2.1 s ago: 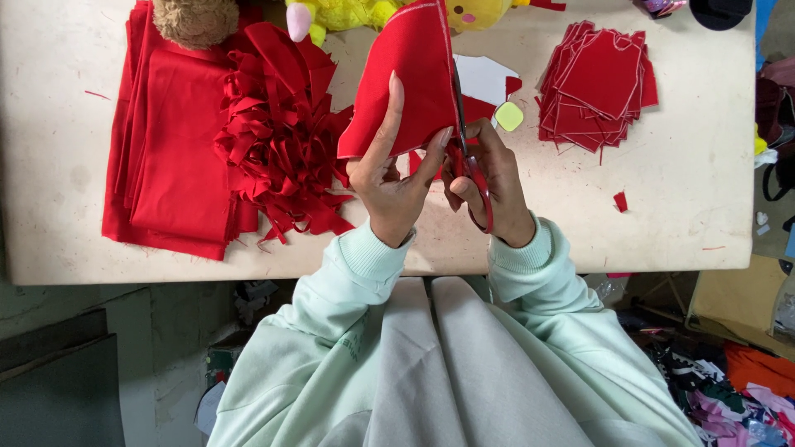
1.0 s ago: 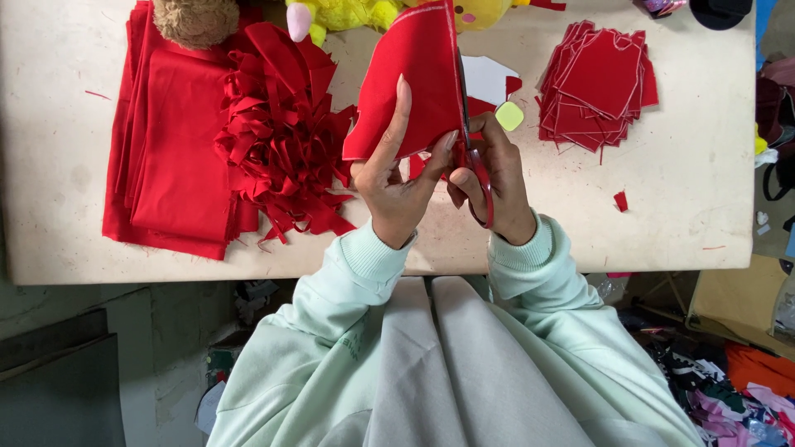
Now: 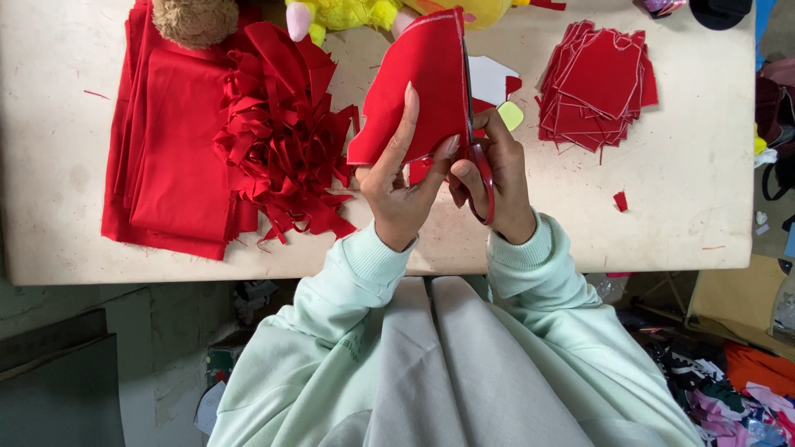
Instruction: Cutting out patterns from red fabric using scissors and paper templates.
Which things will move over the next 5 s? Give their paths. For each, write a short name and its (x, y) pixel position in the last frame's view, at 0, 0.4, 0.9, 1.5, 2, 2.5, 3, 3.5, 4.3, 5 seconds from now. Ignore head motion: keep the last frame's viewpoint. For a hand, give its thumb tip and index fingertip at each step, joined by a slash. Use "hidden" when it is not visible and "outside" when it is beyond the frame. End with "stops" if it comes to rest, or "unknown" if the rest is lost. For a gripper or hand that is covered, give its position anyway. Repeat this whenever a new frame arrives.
red-handled scissors: (473, 142) (476, 138) (479, 134) (484, 126) (489, 117) (483, 133) (469, 174) (459, 174) (461, 170) (469, 172)
red shirt-shaped fabric cutout: (417, 89) (420, 93) (423, 92) (430, 100) (414, 102) (385, 113) (365, 114) (373, 114) (374, 113) (374, 100)
left hand: (452, 135)/(414, 99) (454, 139)/(419, 104) (456, 138)/(421, 104) (462, 149)/(431, 108) (434, 140)/(411, 111) (402, 124)/(387, 95) (394, 119)/(361, 71) (406, 125)/(368, 72) (407, 123)/(367, 70) (404, 113)/(357, 62)
right hand: (458, 167)/(457, 139) (466, 168)/(452, 126) (462, 158)/(466, 134) (471, 144)/(459, 114) (488, 139)/(463, 112) (489, 157)/(449, 134) (476, 204)/(454, 180) (467, 205)/(445, 176) (467, 203)/(443, 171) (467, 203)/(450, 168)

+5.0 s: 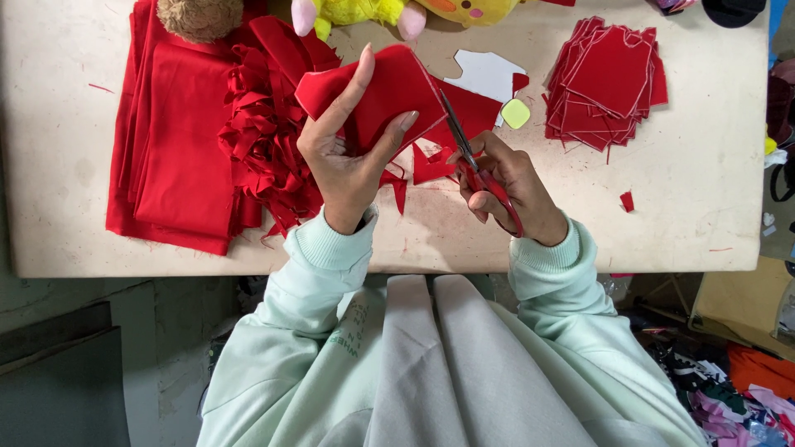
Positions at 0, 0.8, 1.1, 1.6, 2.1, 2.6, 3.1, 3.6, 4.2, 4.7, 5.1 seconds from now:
red-handled scissors: (475, 170) (478, 168) (478, 167) (478, 166) (478, 165) (478, 164) (484, 161) stops
red shirt-shaped fabric cutout: (380, 97) (388, 95) (392, 98) (388, 94) (396, 104) (394, 99) (410, 112) (410, 103) (416, 105) stops
left hand: (410, 110)/(363, 58) (421, 112)/(374, 57) (425, 115)/(381, 59) (422, 111)/(375, 56) (431, 122)/(393, 65) (430, 118)/(387, 62) (444, 132)/(408, 72) (442, 128)/(404, 69) (450, 136)/(413, 74) stops
right hand: (472, 202)/(456, 166) (483, 199)/(456, 165) (481, 199)/(456, 162) (465, 197)/(460, 164) (482, 199)/(458, 161) (462, 188)/(461, 162) (482, 197)/(462, 156) (464, 185)/(465, 157) (477, 193)/(467, 156) (481, 199)/(469, 154) (474, 191)/(472, 153)

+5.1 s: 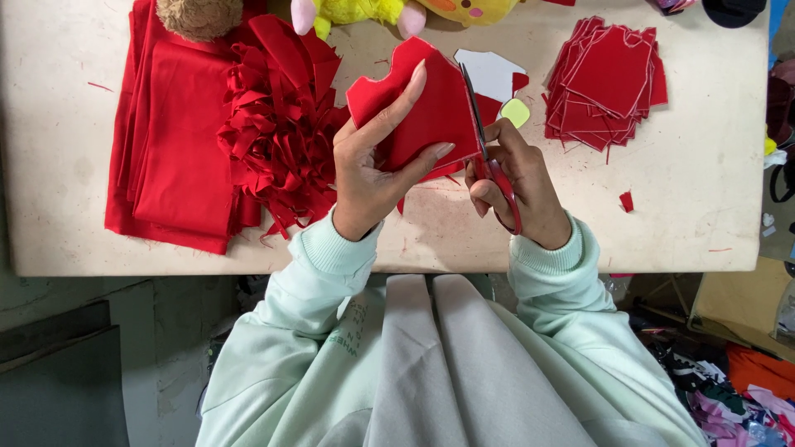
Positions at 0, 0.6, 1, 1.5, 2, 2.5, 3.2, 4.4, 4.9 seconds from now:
red-handled scissors: (484, 154) (485, 154) (486, 157) (509, 130) (517, 103) (548, 120) (640, 76) (559, 147) (546, 141)
red shirt-shaped fabric cutout: (419, 108) (417, 110) (418, 109) (423, 113) (431, 145) (443, 147) (557, 82) (595, 83) (595, 83)
notched red fabric remnant: (489, 109) (489, 109) (489, 109) (489, 109) (489, 109) (489, 109) (489, 109) (448, 121) (449, 129)
left hand: (452, 141)/(417, 77) (450, 141)/(417, 76) (452, 141)/(419, 76) (438, 137)/(423, 87) (418, 144)/(407, 95) (422, 143)/(416, 106) (395, 159)/(383, 117) (437, 212)/(444, 191) (368, 177)/(355, 145)
right hand: (474, 190)/(472, 153) (481, 196)/(471, 152) (490, 199)/(469, 150) (497, 158)/(483, 116) (471, 126)/(495, 93) (499, 136)/(519, 109) (596, 80)/(631, 56) (553, 171)/(569, 132) (553, 147)/(566, 135)

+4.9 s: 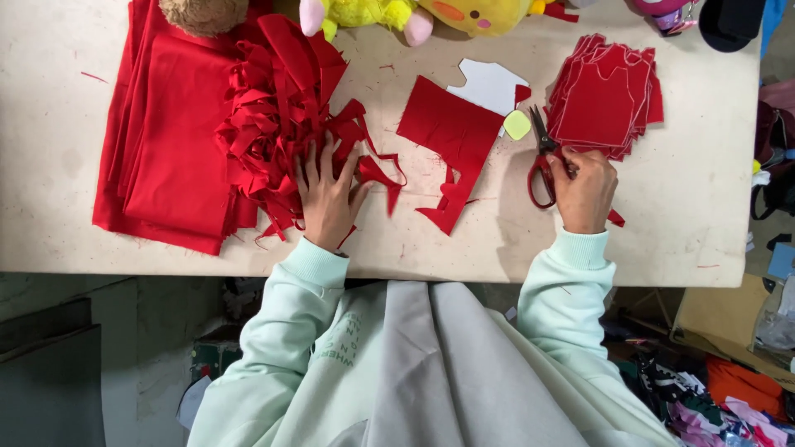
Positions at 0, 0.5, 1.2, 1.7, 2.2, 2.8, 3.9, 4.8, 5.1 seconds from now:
notched red fabric remnant: (452, 139) (422, 133) (323, 77) (318, 71) stops
pile of red fabric scraps: (283, 132) (305, 122) (313, 153) (292, 92) stops
folded red fabric strip: (178, 139) (178, 139) (178, 139) (177, 134) (183, 129) (203, 145) (302, 157) (273, 179) (291, 171)
long jagged-edged red fabric: hidden hidden hidden hidden hidden hidden (447, 133) (471, 113) (502, 129)
left hand: (369, 183)/(358, 150) (321, 151)/(312, 117) (243, 158)/(208, 140) (228, 193)/(206, 156) (193, 150)/(185, 193) (266, 196)/(252, 195) (343, 191)/(346, 159) (382, 174)/(345, 99) (436, 150)/(411, 137)
right hand: (553, 161)/(566, 150) (428, 153)/(437, 150) (306, 149)/(312, 120) (363, 138)/(367, 123) (378, 170)/(377, 165) (300, 201)/(301, 197) (400, 207)/(401, 137) (533, 89)/(522, 76) (543, 121)/(538, 90)

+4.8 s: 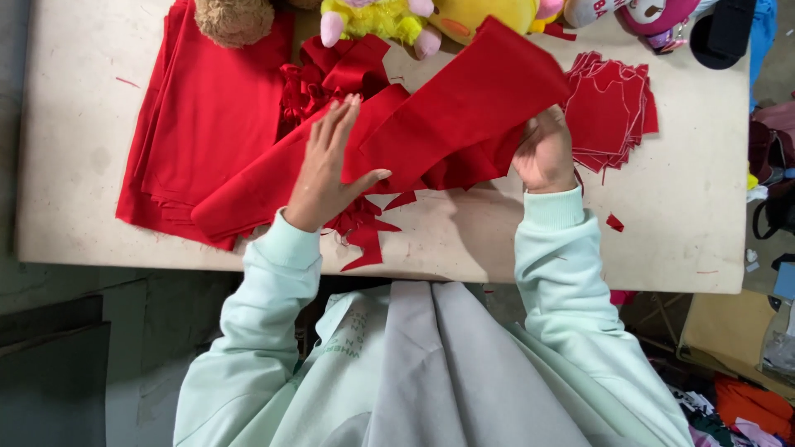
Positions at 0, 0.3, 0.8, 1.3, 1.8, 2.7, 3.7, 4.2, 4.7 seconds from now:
folded red fabric strip: (292, 171) (307, 168) (313, 165) (313, 165) (313, 165) (463, 106) (512, 79) (421, 141) (445, 99)
long jagged-edged red fabric: (475, 109) (502, 123) (519, 119) (509, 135) (496, 130) (454, 172) stops
left hand: (391, 172)/(359, 102) (441, 153)/(418, 141) (505, 159)/(506, 153) (485, 182)/(487, 135) (455, 145)/(454, 140) (384, 166)/(398, 143) (431, 107)/(433, 101) (422, 80)/(433, 70) (376, 107)/(400, 50)
right hand: (530, 97)/(521, 85) (541, 126)/(535, 99) (526, 146)/(570, 143) (572, 156)/(621, 110) (459, 193)/(507, 120) (584, 91)/(554, 63) (651, 60)/(627, 10) (485, 118)/(514, 71) (445, 123)/(480, 91)

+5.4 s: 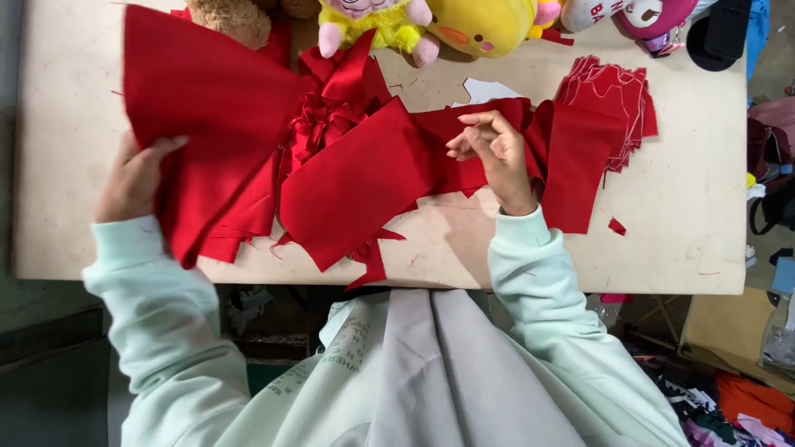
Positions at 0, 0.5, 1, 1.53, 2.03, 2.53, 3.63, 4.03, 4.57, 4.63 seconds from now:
folded red fabric strip: (205, 118) (220, 149) stops
long jagged-edged red fabric: (441, 155) (441, 155) (446, 162) (434, 179) (493, 152) (516, 122) (464, 100) (448, 106) (500, 94) (500, 97)
left hand: (184, 141)/(181, 118) (272, 136)/(253, 100) (360, 196)/(348, 183) (357, 192)/(328, 194) (494, 116)/(458, 150) (465, 40)/outside (343, 32)/(360, 9) (482, 172)/(483, 143) (396, 133)/(386, 145) (377, 120)/(363, 129)
right hand: (468, 130)/(460, 119) (453, 146)/(457, 127) (413, 238)/(408, 212) (456, 150)/(461, 141) (479, 215)/(501, 211) (487, 124)/(484, 146) (566, 89)/(564, 121) (526, 112)/(523, 112) (628, 72)/(635, 50) (648, 77)/(651, 53)

